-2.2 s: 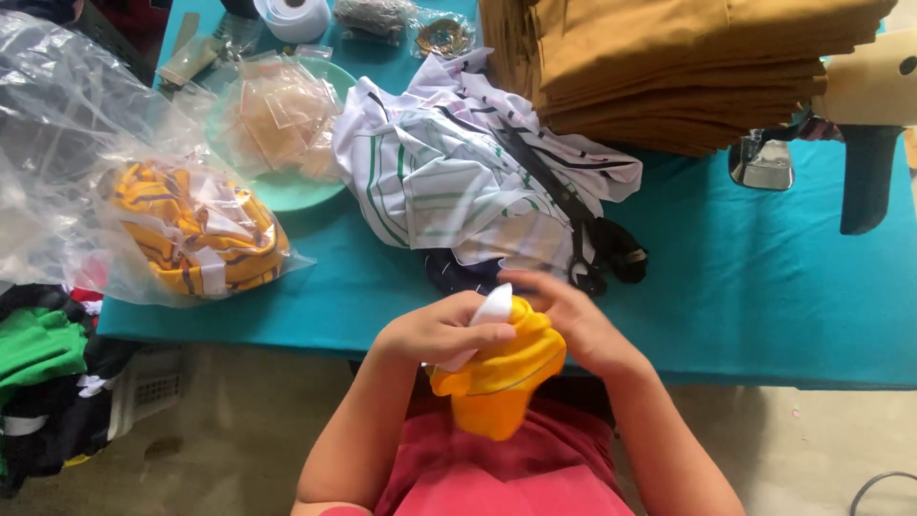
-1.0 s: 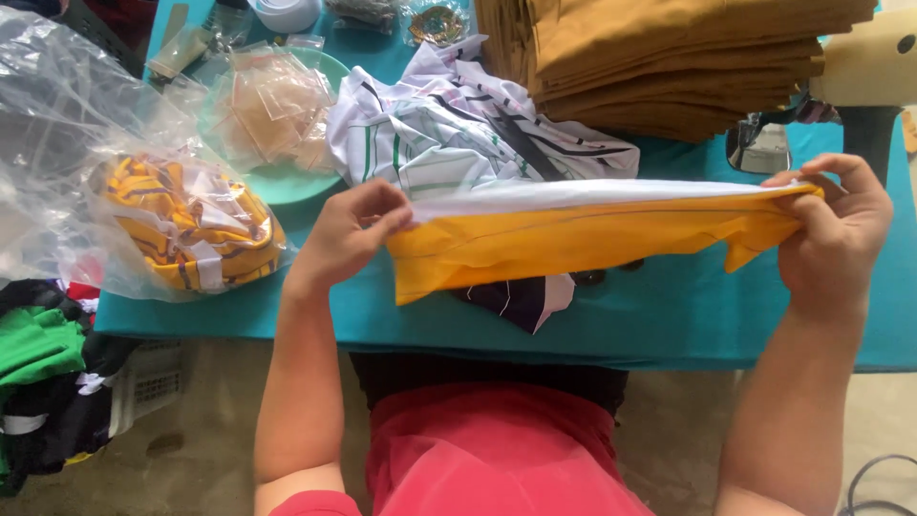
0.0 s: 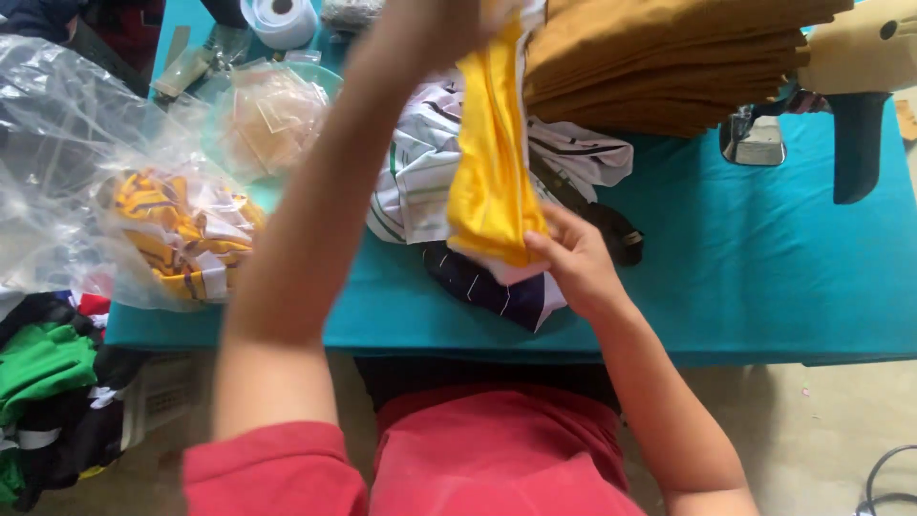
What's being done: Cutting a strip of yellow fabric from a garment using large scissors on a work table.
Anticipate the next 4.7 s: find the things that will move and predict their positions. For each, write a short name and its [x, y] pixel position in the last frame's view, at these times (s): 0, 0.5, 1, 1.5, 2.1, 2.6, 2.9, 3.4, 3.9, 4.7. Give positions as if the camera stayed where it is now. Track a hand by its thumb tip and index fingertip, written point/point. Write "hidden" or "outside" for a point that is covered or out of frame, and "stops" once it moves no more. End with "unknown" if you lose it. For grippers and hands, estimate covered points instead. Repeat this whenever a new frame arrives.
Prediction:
yellow fabric strip with white edge: [494, 136] [494, 152] [496, 276] [483, 409] [467, 139] [468, 147] [506, 140] [478, 170] stops
large black scissors: [576, 201] [576, 201] [576, 201] [576, 201] [576, 201] [576, 201] [576, 201] [576, 201] [590, 217] [641, 289]
left hand: [520, 50]/[504, 17] [495, 243]/[502, 243] [465, 309]/[510, 308] [510, 309]/[492, 333] [450, 201]/[436, 225] [482, 230]/[487, 228] [489, 196]/[459, 144] [524, 302]/[518, 294] [512, 294]/[510, 292] [518, 306]/[522, 300]
right hand: [525, 234]/[527, 192] [523, 288]/[532, 228] [543, 364]/[526, 303] [613, 501]/outside [522, 263]/[528, 191] [551, 248]/[525, 236] [620, 161]/[618, 131] [627, 232]/[617, 214] [582, 239]/[599, 212] [637, 353]/[639, 329]

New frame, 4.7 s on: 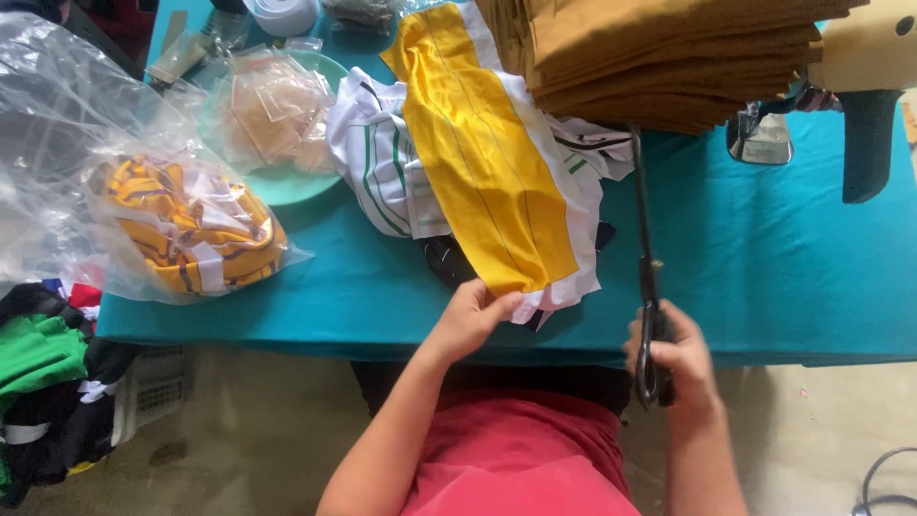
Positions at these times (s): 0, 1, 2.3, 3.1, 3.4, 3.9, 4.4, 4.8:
yellow fabric strip with white edge: [484, 158] [497, 149] [486, 159] [483, 161] [489, 172] [490, 202] [498, 213] [504, 237]
large black scissors: [648, 280] [506, 305] [644, 240] [604, 230] [608, 246] [612, 252] [609, 281] [653, 287]
left hand: [522, 296]/[526, 291] [493, 220]/[505, 221] [491, 279]/[471, 300] [482, 294]/[491, 280] [510, 310]/[525, 293] [501, 359]/[518, 331] [521, 379]/[562, 340] [526, 342]/[537, 330]
right hand: [643, 345]/[643, 322] [569, 373]/[534, 336] [605, 295]/[640, 274] [570, 280]/[602, 259] [568, 301]/[592, 281] [568, 317]/[596, 289] [589, 339]/[569, 324] [600, 388]/[602, 338]

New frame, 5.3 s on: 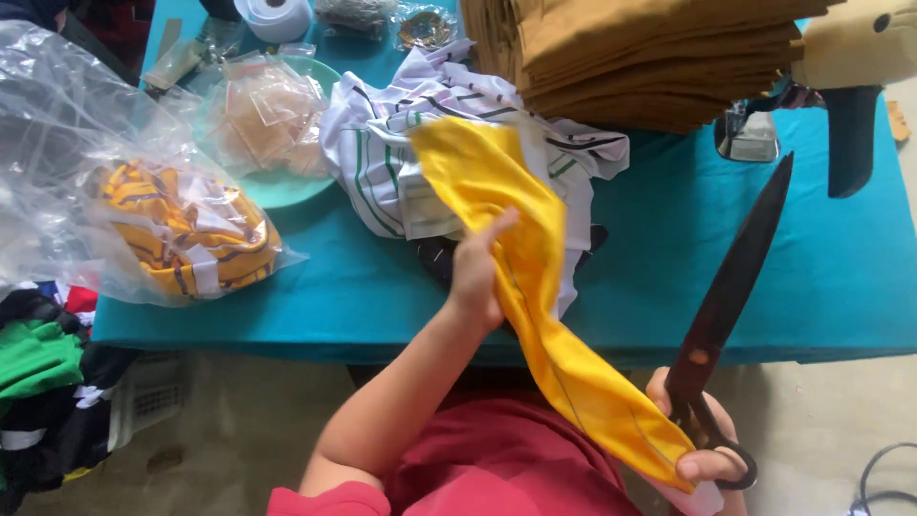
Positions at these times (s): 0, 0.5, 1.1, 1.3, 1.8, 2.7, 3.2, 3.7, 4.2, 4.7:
yellow fabric strip with white edge: [539, 308] [542, 153] [488, 187] [489, 194] [474, 278] [516, 322] [571, 348] [536, 206] [496, 89] [479, 116]
large black scissors: [705, 344] [636, 166] [560, 211] [576, 210] [599, 258] [719, 275] [744, 272] [729, 198] [615, 67] [584, 119]
left hand: [513, 213]/[521, 209] [459, 38]/[440, 57] [481, 253]/[498, 260] [482, 265]/[487, 251] [463, 273]/[504, 238] [468, 288]/[477, 264] [507, 273]/[463, 302] [458, 58]/[448, 72] [411, 41]/[396, 49] [495, 221]/[506, 246]
right hand: [683, 461]/[661, 405] [587, 272]/[560, 229] [500, 289]/[511, 254] [520, 308]/[544, 257] [581, 401]/[570, 328] [672, 407]/[648, 346] [708, 407]/[687, 344] [652, 314]/[668, 255] [569, 123]/[585, 83] [533, 210]/[552, 174]

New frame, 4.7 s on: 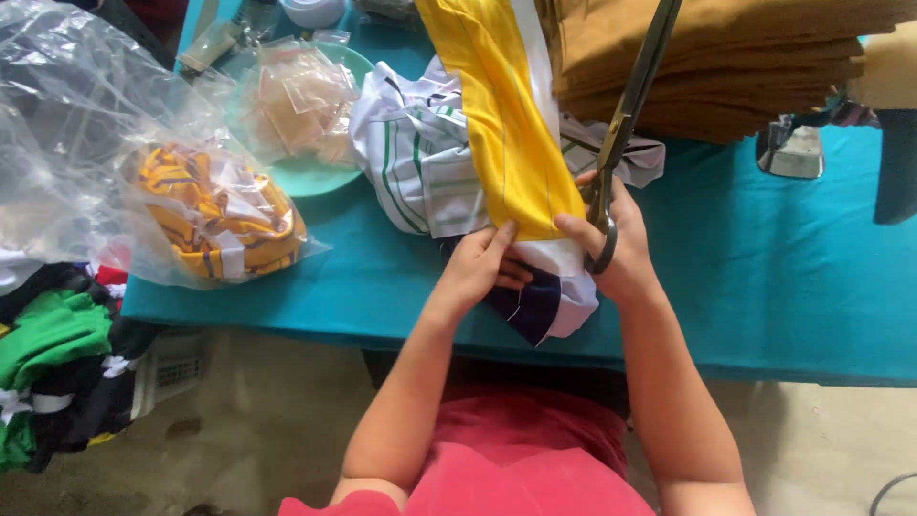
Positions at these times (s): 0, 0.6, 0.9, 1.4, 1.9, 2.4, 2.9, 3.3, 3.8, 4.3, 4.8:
yellow fabric strip with white edge: [510, 122] [510, 136] [513, 139] [517, 156] [522, 174] [518, 158] [512, 158] stops
large black scissors: [619, 132] [637, 167] [707, 207] [604, 366] [556, 409] [549, 378] [542, 363] [540, 363] [540, 352] stops
left hand: [519, 229]/[527, 254] [507, 250]/[510, 237] [512, 248]/[511, 230] [514, 263]/[524, 240] [511, 258]/[518, 231] [530, 252]/[534, 207] [511, 246]/[522, 217] [524, 264]/[526, 218] [524, 285]/[526, 216] [527, 286]/[528, 214] [526, 262]/[533, 217]
right hand: [559, 222]/[580, 186] [590, 240]/[620, 202] [639, 273]/[685, 234] [631, 462]/[597, 378] [582, 510]/[550, 424] [580, 480]/[542, 398] [571, 460]/[534, 382] [557, 459]/[532, 379] [545, 445]/[527, 365] [531, 435]/[533, 363] [527, 435]/[534, 363]

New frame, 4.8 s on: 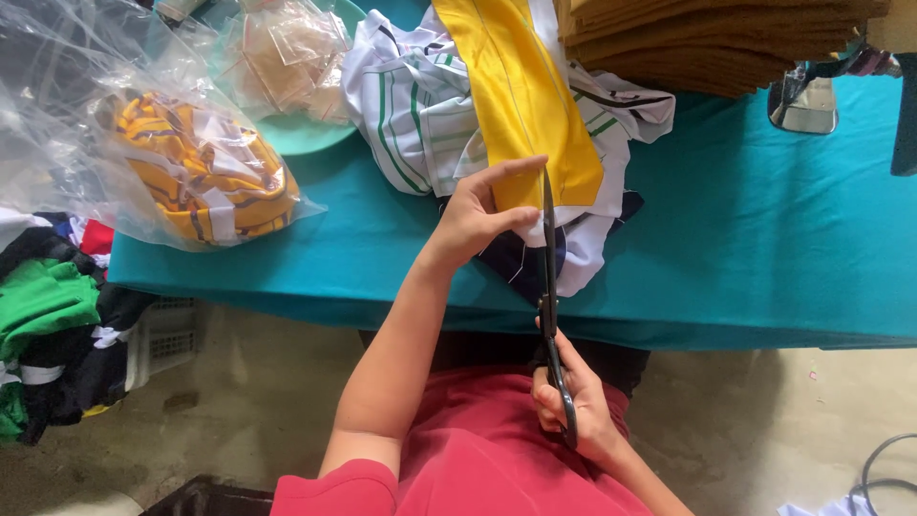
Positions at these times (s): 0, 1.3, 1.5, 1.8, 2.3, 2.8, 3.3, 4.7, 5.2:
yellow fabric strip with white edge: [523, 103] [520, 109] [518, 110] [521, 111] [516, 114] [517, 111] [515, 110] [512, 114] [511, 118]
left hand: [537, 211]/[543, 163] [541, 235]/[542, 149] [539, 230]/[540, 151] [529, 202]/[535, 158] [537, 228]/[536, 151] [540, 233]/[536, 151] [539, 233]/[535, 153] [529, 214]/[532, 152] [534, 226]/[537, 158]
right hand: [537, 390]/[542, 321] [534, 380]/[535, 318] [531, 381]/[535, 318] [533, 383]/[536, 320] [539, 383]/[532, 318] [534, 378]/[531, 315] stops

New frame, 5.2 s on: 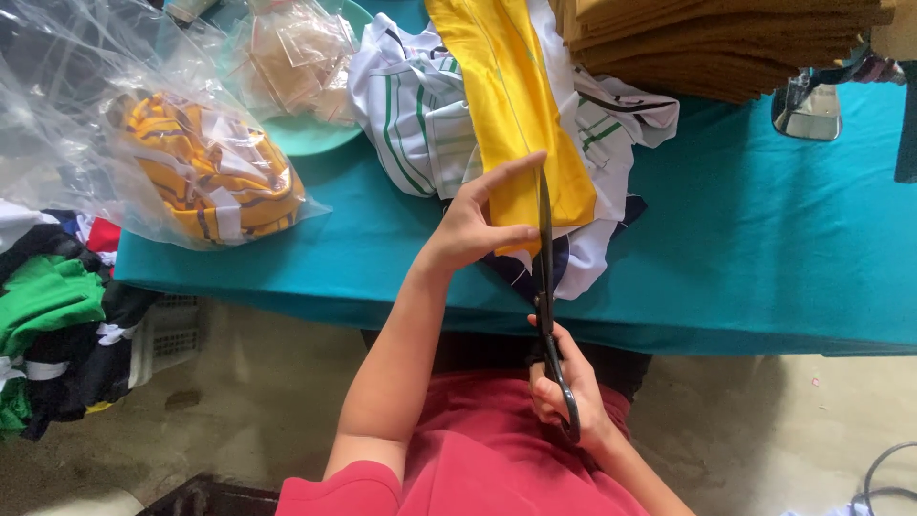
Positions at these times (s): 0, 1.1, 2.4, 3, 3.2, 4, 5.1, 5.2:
left hand: [537, 228]/[542, 161] [532, 207]/[534, 153] [547, 237]/[531, 141] [544, 229]/[535, 145] [531, 207]/[534, 150] [540, 233]/[536, 144] stops

